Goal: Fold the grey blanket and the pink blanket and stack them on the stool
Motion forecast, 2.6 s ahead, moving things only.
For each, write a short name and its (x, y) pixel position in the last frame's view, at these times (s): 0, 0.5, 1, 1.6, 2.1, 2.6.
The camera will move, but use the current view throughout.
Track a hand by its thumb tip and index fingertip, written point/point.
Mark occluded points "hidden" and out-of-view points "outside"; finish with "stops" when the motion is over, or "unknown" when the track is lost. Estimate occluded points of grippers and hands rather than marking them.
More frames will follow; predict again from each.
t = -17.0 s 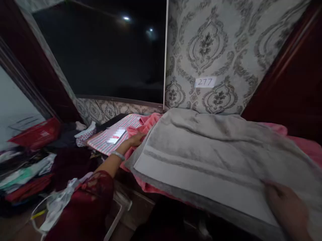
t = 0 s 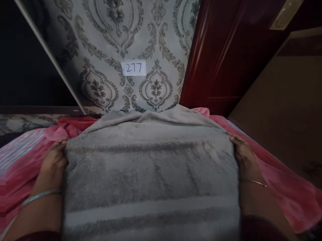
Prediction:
grey blanket: (151, 171) (152, 169) (151, 169) (150, 166) (155, 168) (158, 169)
right hand: (226, 136)/(226, 135) (229, 137)/(230, 135) (224, 137)/(224, 135) (206, 140)/(204, 138) (209, 140)/(208, 140) (211, 140)/(211, 139)

